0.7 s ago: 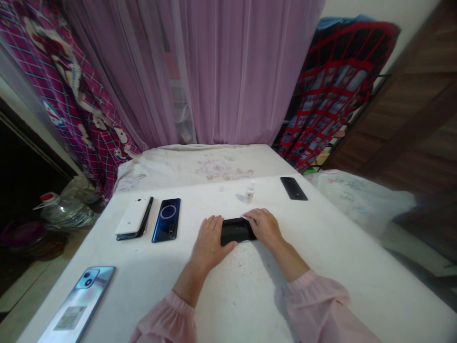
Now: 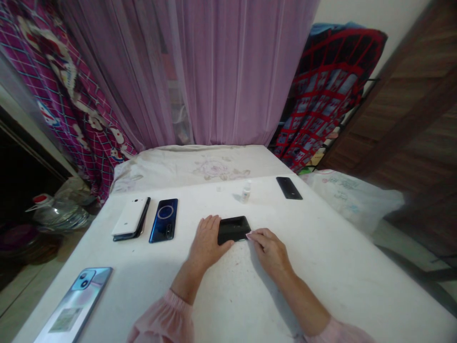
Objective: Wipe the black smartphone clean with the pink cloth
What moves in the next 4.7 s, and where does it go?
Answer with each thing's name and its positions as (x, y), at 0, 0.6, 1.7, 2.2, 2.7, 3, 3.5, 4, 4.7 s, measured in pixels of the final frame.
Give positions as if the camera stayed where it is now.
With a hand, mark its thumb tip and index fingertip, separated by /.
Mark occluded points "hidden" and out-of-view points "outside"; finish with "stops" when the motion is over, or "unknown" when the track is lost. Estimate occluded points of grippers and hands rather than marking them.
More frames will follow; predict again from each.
small pale pink cloth: (248, 235) (238, 237) (241, 236) (247, 236) (239, 218) (239, 217) (246, 221) (252, 231) (246, 235)
right hand: (254, 238)/(244, 238) (243, 239)/(234, 238) (244, 240)/(237, 238) (252, 237)/(244, 237) (241, 218)/(237, 219) (242, 217)/(238, 217) (249, 223)/(245, 221) (256, 233)/(250, 232) (237, 219)/(233, 221)

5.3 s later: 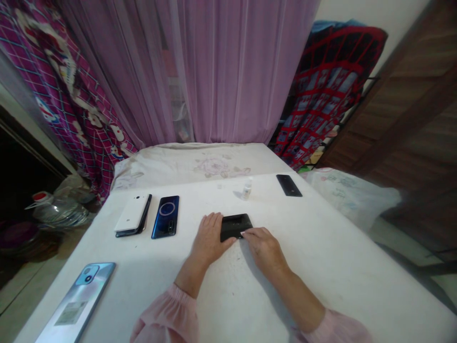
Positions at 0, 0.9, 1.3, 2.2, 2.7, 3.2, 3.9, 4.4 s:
small pale pink cloth: (243, 233) (247, 215) (252, 228) (236, 235) (244, 236) (235, 214) (235, 216) (239, 225)
left hand: (234, 237)/(225, 215) (234, 237)/(225, 216) (233, 237)/(224, 216) (231, 238)/(225, 216) (227, 239)/(229, 227) (225, 237)/(231, 231) stops
right hand: (249, 237)/(239, 235) (249, 214)/(244, 216) (256, 230)/(250, 229) (241, 237)/(234, 235) (250, 239)/(242, 239) (239, 213)/(233, 216) (240, 216)/(232, 218) (245, 227)/(235, 225)

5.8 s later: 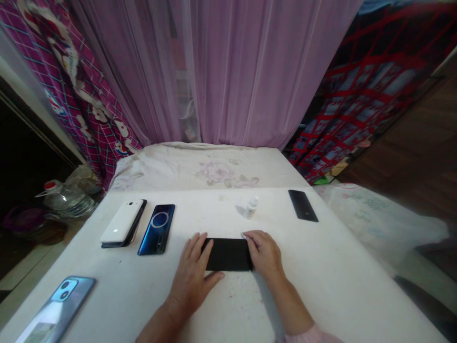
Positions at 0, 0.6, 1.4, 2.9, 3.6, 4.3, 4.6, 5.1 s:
small pale pink cloth: (243, 235) (246, 238) (246, 246) (241, 237) (236, 252) (254, 247) (248, 253) (232, 252)
left hand: (217, 266)/(213, 242) (212, 271)/(211, 240) (214, 269)/(215, 250) (215, 269)/(211, 244) (216, 259)/(214, 245) (214, 259)/(214, 246) (214, 272)/(215, 246) (223, 268)/(223, 244)
right hand: (250, 237)/(243, 236) (250, 240)/(244, 238) (252, 253)/(239, 245) (243, 237)/(238, 237) (242, 259)/(231, 253) (256, 252)/(250, 244) (252, 257)/(246, 252) (236, 252)/(229, 252)

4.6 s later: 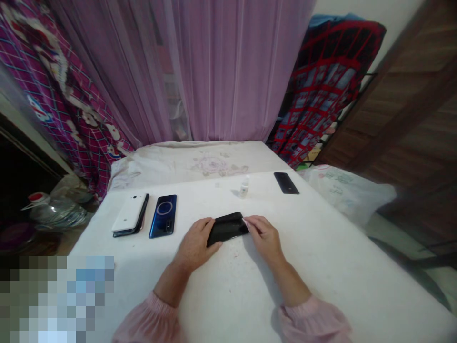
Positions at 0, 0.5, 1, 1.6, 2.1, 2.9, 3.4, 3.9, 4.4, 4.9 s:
small pale pink cloth: (245, 220) (232, 224) (235, 227) (234, 223) (232, 216) (233, 227) (230, 216) (235, 230) (237, 234) (236, 228)
left hand: (219, 241)/(217, 221) (226, 237)/(223, 219) (229, 241)/(222, 219) (231, 241)/(223, 219) (231, 242)/(223, 220) (230, 241)/(220, 219) stops
right hand: (248, 222)/(243, 220) (235, 223)/(229, 225) (238, 228)/(231, 228) (236, 223)/(232, 224) (235, 216)/(230, 216) (236, 226)/(232, 229) (231, 215)/(228, 217) (238, 228)/(234, 231) (240, 232)/(236, 234) (238, 227)/(234, 230)

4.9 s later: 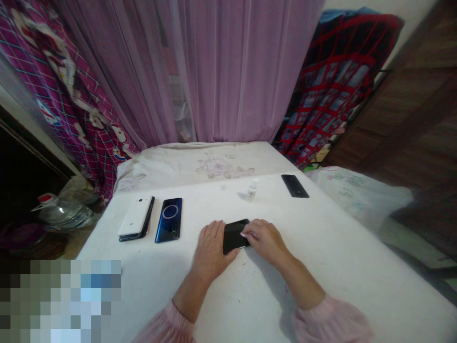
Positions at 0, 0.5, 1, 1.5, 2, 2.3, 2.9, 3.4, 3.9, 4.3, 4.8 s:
small pale pink cloth: (243, 233) (243, 224) (244, 219) (243, 221) (242, 220) (225, 228) (227, 225) (239, 223) (244, 224) (237, 229) (233, 233)
left hand: (234, 248)/(227, 224) (234, 247)/(228, 224) (235, 248)/(228, 224) (222, 250)/(213, 227) (227, 252)/(216, 227) (225, 252)/(216, 227) stops
right hand: (246, 233)/(242, 235) (245, 225)/(241, 226) (247, 219)/(243, 220) (245, 221)/(243, 222) (246, 219)/(242, 220) (227, 226)/(225, 228) (229, 224)/(227, 226) (240, 222)/(239, 224) (246, 224)/(244, 226) (239, 228)/(238, 230) (235, 233)/(233, 235)

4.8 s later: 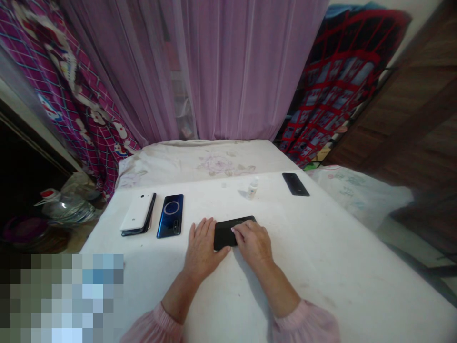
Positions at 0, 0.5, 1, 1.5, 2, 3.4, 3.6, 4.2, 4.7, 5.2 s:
small pale pink cloth: (233, 230) (232, 234) (232, 238) (244, 237) (249, 236) (246, 241) (241, 241) (238, 217) (235, 222) (235, 231)
right hand: (236, 230)/(234, 231) (234, 233)/(232, 235) (235, 237)/(232, 238) (246, 237)/(242, 238) (252, 236)/(248, 237) (251, 239)/(245, 241) (243, 240)/(238, 242) (240, 217)/(237, 220) (237, 221)/(234, 224) (237, 231)/(234, 234)

